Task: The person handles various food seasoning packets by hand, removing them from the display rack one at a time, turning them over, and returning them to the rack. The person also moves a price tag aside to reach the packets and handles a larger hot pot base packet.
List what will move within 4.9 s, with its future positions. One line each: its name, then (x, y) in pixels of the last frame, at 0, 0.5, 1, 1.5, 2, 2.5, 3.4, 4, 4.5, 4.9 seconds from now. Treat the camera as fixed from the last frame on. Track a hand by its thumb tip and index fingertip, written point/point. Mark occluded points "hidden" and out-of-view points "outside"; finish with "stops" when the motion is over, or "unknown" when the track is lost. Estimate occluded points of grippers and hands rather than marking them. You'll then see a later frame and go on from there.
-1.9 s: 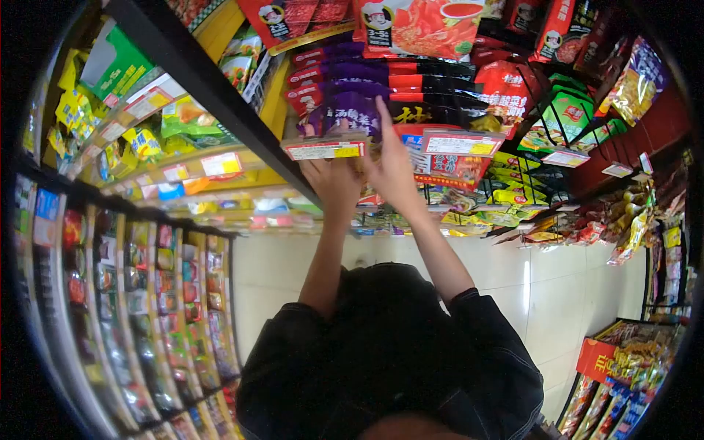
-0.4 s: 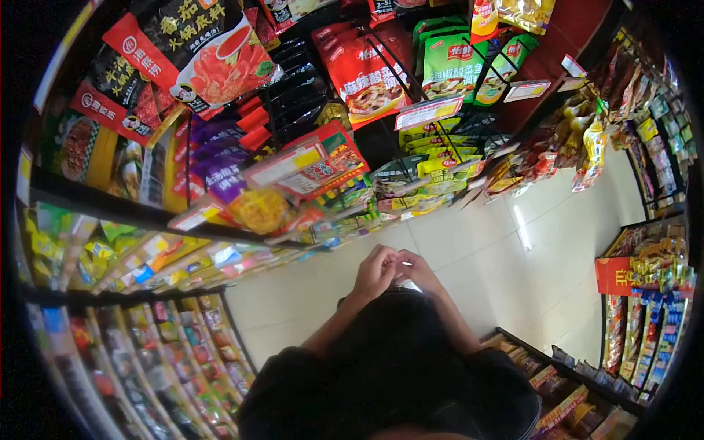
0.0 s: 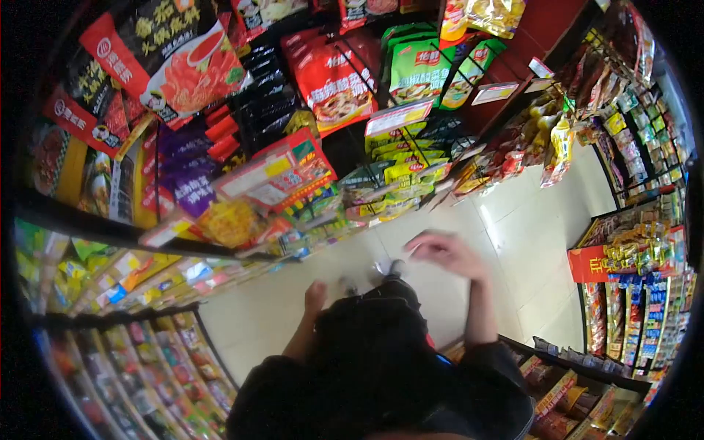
red fish seasoning packet: (454, 22) (454, 22) outside (573, 62) (532, 110) (424, 195) (379, 149) (381, 140) (338, 92) (341, 88)
left hand: (325, 286)/(325, 290) (321, 298)/(324, 301) (347, 276)/(350, 276) (349, 260)/(351, 258) (379, 234)/(379, 234) (399, 171)/(388, 168) (366, 127)/(354, 115) (373, 103)/(359, 104) (385, 139)/(368, 114) (393, 177)/(387, 158)
right hand: (421, 254)/(413, 251) outside outside (590, 32)/(561, 25) (565, 94)/(548, 82) (450, 188)/(442, 188) (398, 120)/(395, 115) (396, 110)/(392, 107) (357, 62)/(364, 63) (391, 98)/(394, 82)

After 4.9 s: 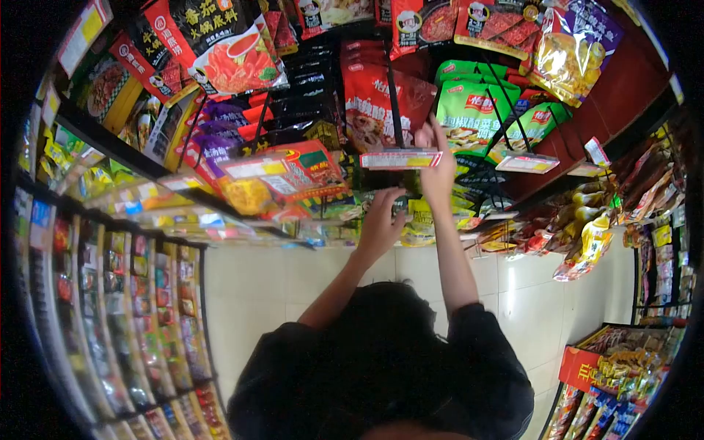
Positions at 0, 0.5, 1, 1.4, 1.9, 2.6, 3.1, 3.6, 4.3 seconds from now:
black and red beef tallow hot pot base packet: (497, 24) (497, 24) (497, 24) (501, 9) (505, 8) (515, 14) (616, 115) (568, 182) (141, 138)
left hand: (402, 211)/(402, 191) (396, 233)/(398, 228) (331, 268)/(332, 269) (319, 319)/(318, 320) (320, 312)/(320, 310) (319, 306)/(321, 306) (315, 287)/(317, 285) (304, 268)/(310, 265) (75, 123)/(77, 108)
right hand: (420, 134)/(432, 118) (489, 231)/(480, 227) (505, 21)/(499, 2) outside (478, 0)/outside (543, 8)/(536, 17) (652, 126)/(633, 106) (609, 180)/(606, 158) (102, 133)/(125, 139)

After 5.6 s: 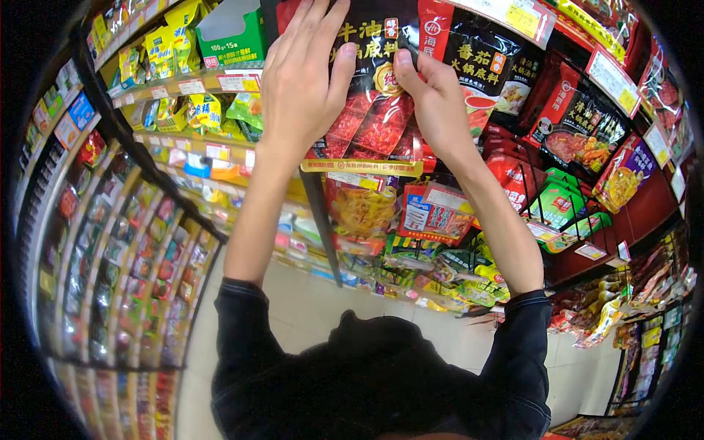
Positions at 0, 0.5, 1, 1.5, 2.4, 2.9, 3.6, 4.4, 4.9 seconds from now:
black and red beef tallow hot pot base packet: (368, 88) (376, 52) (368, 54) stops
purple and yellow fish seasoning packet: (624, 174) (624, 174) (624, 174) (624, 174) (634, 201) (658, 244) (644, 290) (396, 274) (358, 229)
left hand: (358, 40)/outside (359, 52)/(375, 19) (441, 294)/(436, 300) (342, 343)/(339, 346) (358, 343)/(356, 343) (355, 337)/(352, 336) (364, 334)/(362, 334) (375, 239)/(360, 219) (358, 227)/(353, 198)
right hand: (399, 53)/(394, 78) (412, 96)/(414, 94) (607, 241)/(598, 236) (640, 203)/(647, 199) (654, 206)/(646, 200) (657, 266)/(664, 254) (648, 284)/(651, 266) (417, 291)/(417, 286) (369, 249)/(371, 246)

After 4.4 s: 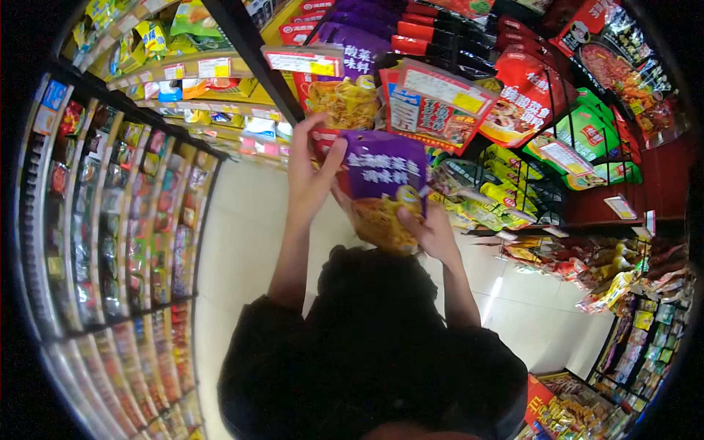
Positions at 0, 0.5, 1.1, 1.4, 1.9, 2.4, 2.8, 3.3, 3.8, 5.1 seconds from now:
purple and yellow fish seasoning packet: (376, 187) (328, 130) (326, 121) (328, 120) (328, 110) (335, 104) (342, 92) (331, 105) stops
green fish seasoning packet: (605, 175) (605, 175) (605, 175) (605, 175) (605, 175) (605, 175) (605, 175) (605, 175) (605, 175) (596, 230)
left hand: (341, 142)/(325, 117) (317, 127)/(308, 90) (322, 108)/(310, 72) (326, 101)/(313, 68) (334, 92)/(322, 68) (341, 89)/(336, 70) (341, 79)/(333, 74) (345, 170)/(332, 149) (348, 268)/(347, 264) (402, 234)/(402, 233)
right hand: (400, 211)/(403, 204) (339, 155)/(346, 151) (334, 149)/(336, 146) (337, 143)/(339, 140) (340, 129)/(343, 121) (348, 126)/(352, 124) (373, 142)/(377, 132) (523, 212)/(518, 206) (584, 223)/(586, 215) (576, 251)/(574, 235)

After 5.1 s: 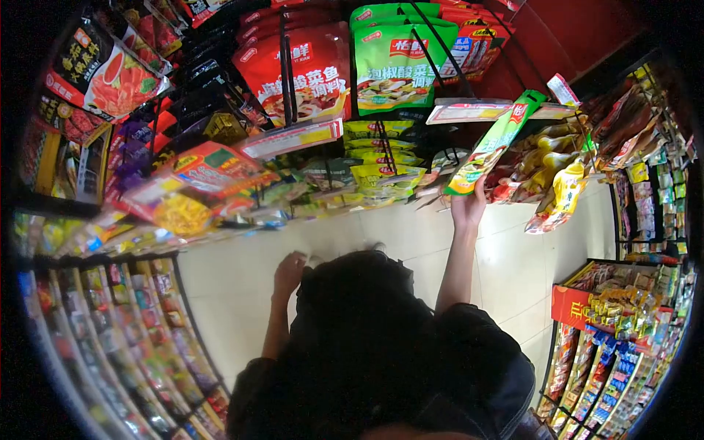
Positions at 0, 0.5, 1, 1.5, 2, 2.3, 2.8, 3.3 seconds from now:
green fish seasoning packet: (495, 143) (499, 141) (502, 146) (504, 154) (455, 152) (435, 145) (452, 139) (434, 140)
left hand: (301, 259)/(303, 257) (406, 148)/(402, 130) (498, 101)/(493, 87) (530, 110)/(527, 105) (450, 119)/(439, 104) (428, 113)/(422, 92) (445, 110)/(444, 93) (436, 101)/(444, 86)
right hand: (485, 179)/(477, 162) (493, 185)/(498, 170) (503, 195)/(505, 181) (498, 197)/(497, 182) (453, 197)/(455, 183) (432, 191)/(433, 177) (437, 186)/(437, 174) (434, 183)/(428, 171)

